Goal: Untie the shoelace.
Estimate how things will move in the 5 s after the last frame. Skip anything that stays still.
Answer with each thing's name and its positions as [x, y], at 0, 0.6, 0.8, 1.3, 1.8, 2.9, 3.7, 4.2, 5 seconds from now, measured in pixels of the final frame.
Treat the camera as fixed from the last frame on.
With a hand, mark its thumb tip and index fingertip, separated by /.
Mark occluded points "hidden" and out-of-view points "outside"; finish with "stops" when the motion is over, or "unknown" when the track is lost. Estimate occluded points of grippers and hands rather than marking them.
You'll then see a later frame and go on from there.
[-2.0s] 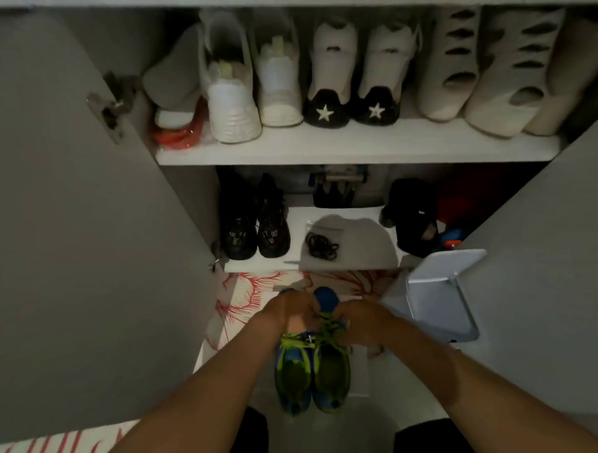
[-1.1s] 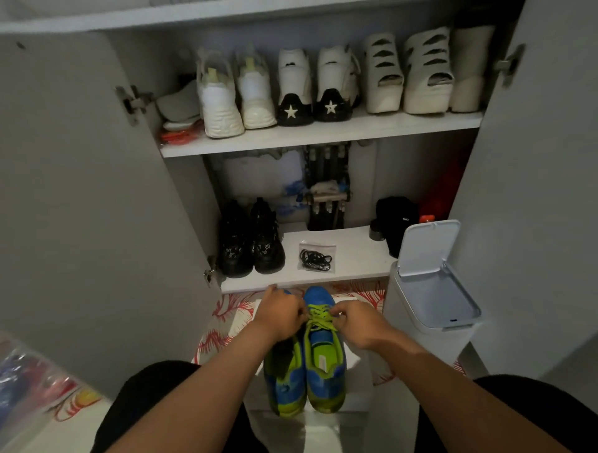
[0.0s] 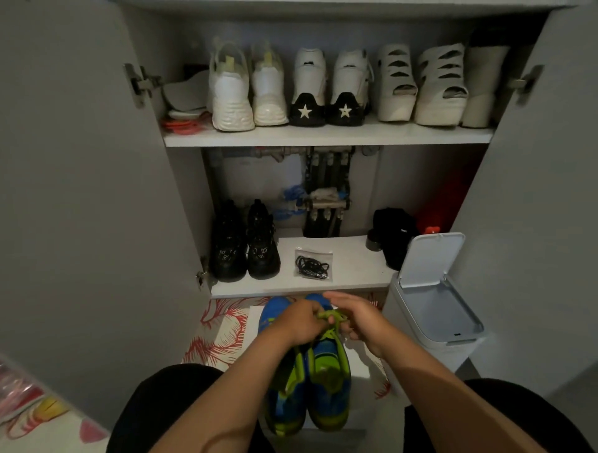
neon green shoelace: [328, 319] [327, 323] [328, 326] [323, 329] [330, 328] [320, 321] [319, 324] [307, 332] [317, 326]
left hand: [330, 321]/[324, 324] [287, 272]/[293, 269] [303, 269]/[309, 272] [295, 302]/[300, 291] [317, 327]/[314, 335] [319, 324]/[331, 308] [322, 324]/[328, 315] [278, 297]/[275, 271] [286, 325]/[289, 317]
right hand: [331, 301]/[323, 295] [350, 292]/[342, 305] [355, 281]/[348, 277] [361, 322]/[359, 299] [336, 345]/[330, 330] [323, 326]/[323, 332] [318, 328]/[319, 331] [319, 338]/[316, 330] [341, 327]/[327, 313]

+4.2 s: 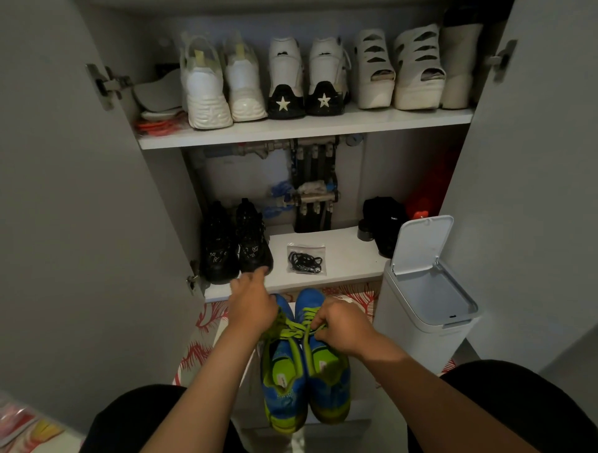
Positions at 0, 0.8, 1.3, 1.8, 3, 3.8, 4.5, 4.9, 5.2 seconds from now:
neon green shoelace: [301, 327] [311, 320] [314, 319] [322, 316] [327, 320] [316, 318] [306, 313] [312, 319] [312, 312]
left hand: [270, 294]/[265, 269] [280, 322]/[283, 314] [288, 334]/[308, 324] [315, 321]/[308, 331] [314, 325]/[323, 317] [297, 305]/[302, 312] [281, 288]/[291, 296] [316, 297]/[320, 289] [302, 291]/[307, 297]
right hand: [315, 332]/[311, 325] [336, 319]/[321, 306] [330, 308]/[326, 314] [338, 283]/[334, 291] [352, 308]/[349, 310] [326, 323]/[321, 317] [326, 323]/[325, 330] [317, 308]/[313, 312] [320, 326]/[324, 329]

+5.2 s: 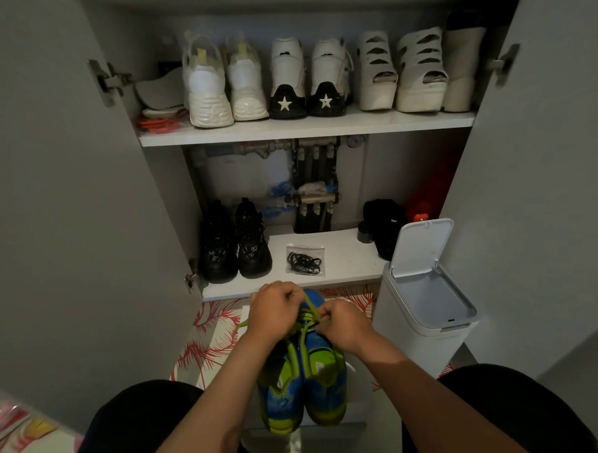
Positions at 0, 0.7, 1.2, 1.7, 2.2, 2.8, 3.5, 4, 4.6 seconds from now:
neon green shoelace: [309, 313] [305, 319] [299, 312] [299, 323] [306, 319] [311, 320] [321, 310] [318, 317] [317, 314]
left hand: [299, 292]/[305, 298] [308, 306]/[305, 310] [278, 289]/[281, 297] [281, 311]/[291, 299] [309, 328]/[302, 330] [312, 326]/[305, 323] [310, 322]/[307, 324] [310, 315]/[308, 318] [307, 325]/[308, 322]
right hand: [318, 328]/[321, 330] [307, 313]/[305, 316] [309, 309]/[308, 310] [312, 329]/[310, 324] [318, 318]/[317, 324] [321, 325]/[318, 325] [342, 284]/[336, 289] [330, 319]/[330, 319] [327, 296]/[321, 306]

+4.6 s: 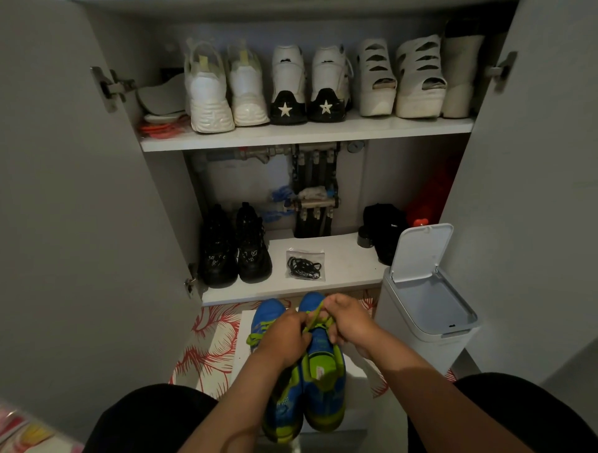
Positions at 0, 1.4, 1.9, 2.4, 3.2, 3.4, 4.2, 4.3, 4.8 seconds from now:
neon green shoelace: [318, 319] [311, 321] [310, 320] [310, 321] [306, 318] [303, 315] [308, 321] [305, 319] [309, 324]
left hand: [308, 330]/[309, 327] [291, 311]/[295, 312] [292, 311]/[298, 318] [299, 305]/[301, 310] [293, 300]/[294, 303] [282, 292]/[284, 296] [299, 304]/[299, 309] [289, 297]/[291, 299] [309, 317]/[306, 323]
right hand: [327, 301]/[321, 311] [328, 332]/[319, 322] [322, 327]/[318, 323] [319, 323]/[318, 332] [318, 325]/[317, 329] [320, 324]/[325, 334] [319, 327]/[318, 332] [321, 325]/[319, 329] [322, 326]/[320, 336]

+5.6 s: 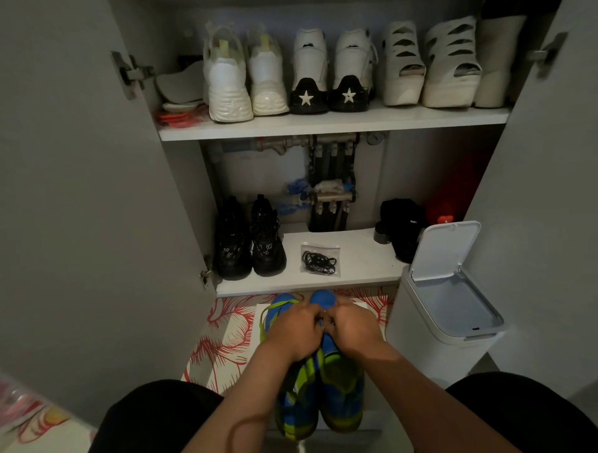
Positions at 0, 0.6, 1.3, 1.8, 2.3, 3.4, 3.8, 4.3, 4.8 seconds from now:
neon green shoelace: [321, 319] [334, 314] [332, 314] [332, 319] [341, 318] [340, 302] [338, 303] [334, 315] [339, 320]
left hand: [317, 323]/[323, 317] [320, 326]/[326, 310] [318, 334]/[319, 331] [330, 318]/[326, 322] [331, 313]/[327, 321] [337, 294]/[331, 305] [333, 311]/[330, 317] [332, 326]/[333, 317] [323, 326]/[331, 307]
right hand: [328, 321]/[327, 323] [361, 305]/[356, 304] [352, 299]/[348, 301] [336, 316]/[329, 314] [369, 303]/[348, 277] [340, 297]/[338, 304] [350, 283]/[343, 290] [339, 313]/[336, 314] [374, 316]/[370, 308]

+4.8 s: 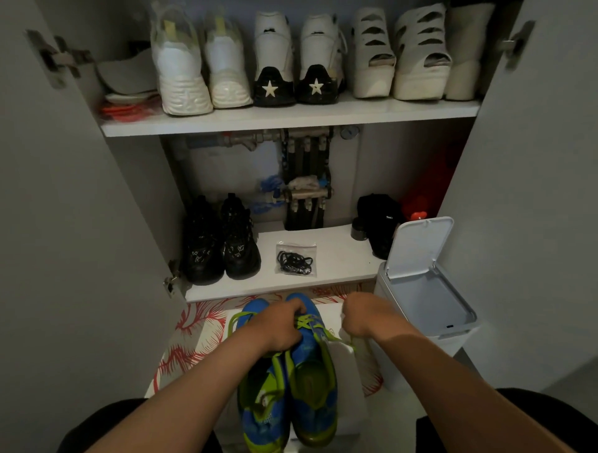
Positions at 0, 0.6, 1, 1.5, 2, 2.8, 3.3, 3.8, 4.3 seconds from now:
neon green shoelace: [313, 325] [309, 323] [299, 322] [300, 317] [300, 320] [294, 304] [292, 297] [297, 307] [287, 295]
left hand: [296, 333]/[305, 312] [301, 317]/[302, 315] [289, 311]/[292, 314] [294, 308]/[292, 312] [300, 313]/[310, 303] [290, 297]/[305, 283] [274, 269]/[279, 274] [295, 293]/[302, 288] [259, 263]/[261, 266]
right hand: [348, 319]/[345, 311] [315, 333]/[308, 324] [312, 328]/[306, 325] [308, 326]/[313, 334] [306, 321]/[307, 328] [298, 312]/[301, 320] [297, 316]/[307, 328] [294, 306]/[294, 308] [299, 318]/[301, 323]

